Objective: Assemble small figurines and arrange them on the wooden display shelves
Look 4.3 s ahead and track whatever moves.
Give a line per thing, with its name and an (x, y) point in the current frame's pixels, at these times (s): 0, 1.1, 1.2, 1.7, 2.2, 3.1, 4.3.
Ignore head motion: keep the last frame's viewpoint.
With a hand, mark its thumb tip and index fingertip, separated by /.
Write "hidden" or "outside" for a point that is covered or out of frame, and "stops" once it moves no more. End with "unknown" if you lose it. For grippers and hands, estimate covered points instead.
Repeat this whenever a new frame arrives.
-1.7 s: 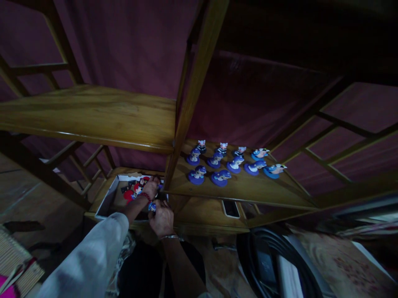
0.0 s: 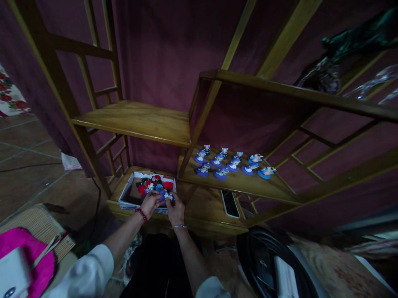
round purple figurine base: (162, 197) (162, 199) (162, 201) (161, 207) (161, 208) (160, 211) (159, 211)
left hand: (162, 196)/(158, 194) (161, 196)/(164, 190) (161, 197)/(164, 191) (161, 206)/(162, 195) (161, 207)/(161, 197) (158, 207)/(161, 204) (156, 205)/(162, 206)
right hand: (169, 198)/(169, 193) (170, 200)/(168, 193) (170, 200)/(168, 193) (171, 204)/(168, 198) (170, 205)/(167, 197) (168, 206)/(165, 198) (167, 208)/(165, 199)

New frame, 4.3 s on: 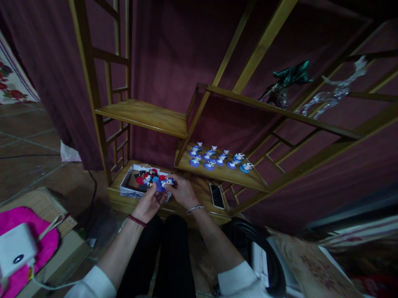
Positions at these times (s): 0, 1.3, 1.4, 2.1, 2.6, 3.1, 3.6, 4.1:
small white and purple figurine: (168, 181) (166, 185) (166, 185) (162, 188) stops
round purple figurine base: (160, 186) (160, 189) (160, 190) (160, 192) (160, 191) (158, 190) (160, 191) (158, 194)
right hand: (166, 185)/(164, 179) (165, 188)/(161, 182) (164, 188)/(161, 183) (162, 189)/(158, 185) (162, 189)/(159, 184) (161, 189)/(162, 183) (163, 189)/(162, 184) (163, 192)/(159, 181)

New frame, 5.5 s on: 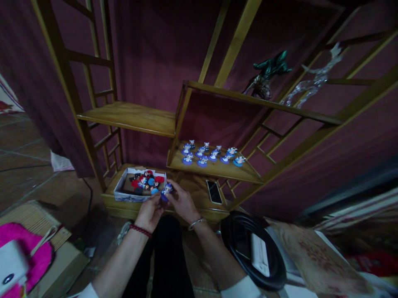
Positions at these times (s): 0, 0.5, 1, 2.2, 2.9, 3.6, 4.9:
small white and purple figurine: (167, 190) (173, 188) (175, 187) (165, 187) (161, 187) stops
round purple figurine base: (165, 197) (170, 196) (173, 195) (160, 192) (155, 192) stops
left hand: (162, 196)/(163, 192) (167, 195)/(169, 191) (170, 193)/(172, 189) (159, 194)/(160, 186) (155, 193)/(155, 185) (153, 195)/(154, 188) (154, 198)/(154, 187)
right hand: (168, 195)/(166, 180) (173, 193)/(170, 183) (176, 194)/(175, 178) (166, 191)/(165, 182) (161, 191)/(158, 184) (159, 192)/(154, 185) (158, 192)/(158, 184)

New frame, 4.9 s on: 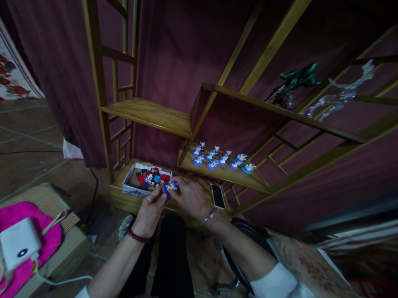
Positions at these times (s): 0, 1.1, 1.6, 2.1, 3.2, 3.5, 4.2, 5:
small white and purple figurine: (172, 186) (174, 185) (173, 186) (172, 186) (174, 191) (176, 190) (180, 182) (216, 184)
round purple figurine base: (167, 190) (166, 189) (166, 189) (166, 190) (171, 196) (173, 195) (177, 187) (213, 188)
left hand: (168, 195)/(168, 184) (169, 195)/(165, 182) (169, 195)/(166, 183) (167, 195)/(166, 183) (168, 199)/(171, 189) (169, 198)/(171, 188) (176, 190)/(175, 181) (212, 191)/(212, 184)
right hand: (171, 189)/(171, 182) (171, 186)/(172, 183) (170, 188)/(171, 181) (170, 189)/(169, 181) (174, 194)/(169, 188) (176, 194)/(170, 187) (182, 189)/(182, 175) (213, 194)/(216, 178)

